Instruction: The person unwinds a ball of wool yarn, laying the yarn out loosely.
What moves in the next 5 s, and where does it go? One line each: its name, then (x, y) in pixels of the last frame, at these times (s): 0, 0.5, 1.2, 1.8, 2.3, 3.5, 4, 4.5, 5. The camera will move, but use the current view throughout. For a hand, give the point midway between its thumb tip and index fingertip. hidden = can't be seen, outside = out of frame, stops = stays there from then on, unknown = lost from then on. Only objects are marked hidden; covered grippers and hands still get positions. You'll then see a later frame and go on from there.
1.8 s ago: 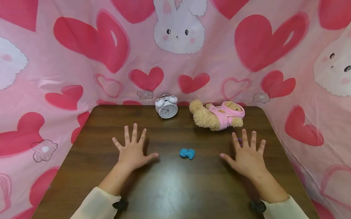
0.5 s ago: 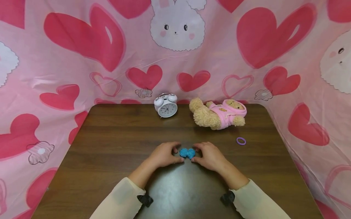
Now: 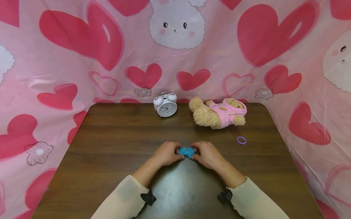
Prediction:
blue ball of yarn: (187, 152) (185, 148) (187, 141) (187, 137) (187, 135) (183, 141) (178, 134) (175, 134) (174, 138)
left hand: (183, 155) (181, 150) (183, 144) (183, 141) (183, 139) (179, 143) (173, 139) (170, 136) (169, 140)
right hand: (191, 153) (189, 149) (192, 142) (190, 139) (187, 143) (196, 138) (198, 141) (199, 142) (205, 138)

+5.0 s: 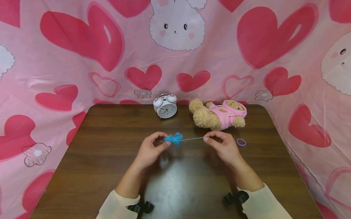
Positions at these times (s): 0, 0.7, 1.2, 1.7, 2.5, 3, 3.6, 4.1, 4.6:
blue ball of yarn: (174, 139) (169, 142) (162, 136) (158, 143) (142, 131) (134, 133) (134, 135) (132, 138) (118, 139)
left hand: (169, 142) (164, 142) (158, 139) (153, 144) (138, 136) (137, 133) (134, 134) (132, 138) (118, 138)
right hand: (205, 139) (213, 137) (217, 137) (227, 133) (240, 134) (241, 138) (248, 138) (257, 137) (266, 139)

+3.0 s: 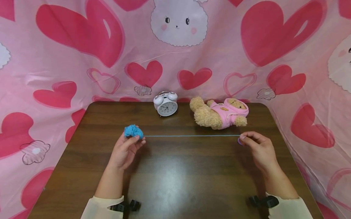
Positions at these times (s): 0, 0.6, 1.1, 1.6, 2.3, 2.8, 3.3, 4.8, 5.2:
blue ball of yarn: (133, 131) (133, 133) (132, 137) (117, 137) (97, 140) (86, 141) (83, 142) (92, 137) (100, 135)
left hand: (137, 132) (133, 132) (132, 136) (117, 136) (96, 137) (86, 138) (79, 139) (92, 134) (100, 133)
right hand: (242, 137) (250, 138) (260, 136) (268, 139) (275, 141) (281, 145) (284, 149) (280, 150) (269, 142)

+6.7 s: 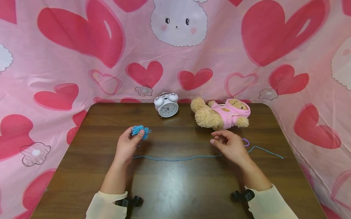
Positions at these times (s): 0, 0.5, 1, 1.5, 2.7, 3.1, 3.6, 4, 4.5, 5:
blue ball of yarn: (140, 132) (151, 132) (162, 132) (171, 132) (160, 131) (151, 131) (143, 131) (136, 132) (129, 132) (128, 133)
left hand: (142, 130) (154, 131) (165, 132) (173, 131) (162, 129) (154, 129) (144, 129) (138, 130) (130, 131) (128, 132)
right hand: (213, 139) (198, 141) (182, 143) (171, 147) (181, 144) (189, 144) (200, 143) (210, 142) (222, 144) (230, 144)

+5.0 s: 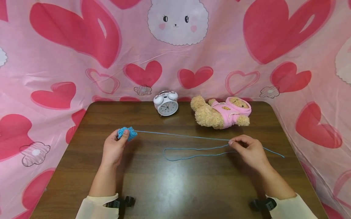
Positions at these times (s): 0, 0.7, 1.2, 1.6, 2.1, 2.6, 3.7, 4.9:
blue ball of yarn: (127, 133) (118, 135) (112, 137) (109, 137) (100, 140) (88, 143) (81, 145) (100, 137)
left hand: (128, 132) (120, 133) (114, 133) (109, 134) (99, 136) (86, 137) (78, 140) (97, 136)
right hand: (231, 143) (254, 139) (270, 143) (281, 145) (289, 146) (289, 150) (290, 156) (283, 150)

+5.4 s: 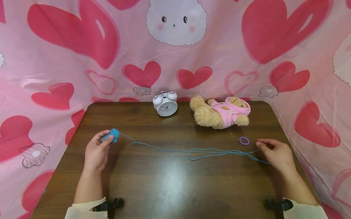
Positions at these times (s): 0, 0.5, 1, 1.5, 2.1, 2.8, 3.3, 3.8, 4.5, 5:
blue ball of yarn: (111, 136) (122, 134) (136, 134) (148, 135) (166, 140) (172, 143) (166, 143) (158, 142) (148, 142) (146, 143)
left hand: (110, 134) (122, 133) (136, 133) (148, 134) (167, 140) (173, 143) (167, 142) (160, 142) (149, 141) (145, 142)
right hand: (260, 143) (238, 140) (218, 140) (201, 141) (186, 142) (180, 142) (185, 141) (193, 139) (206, 138) (215, 138)

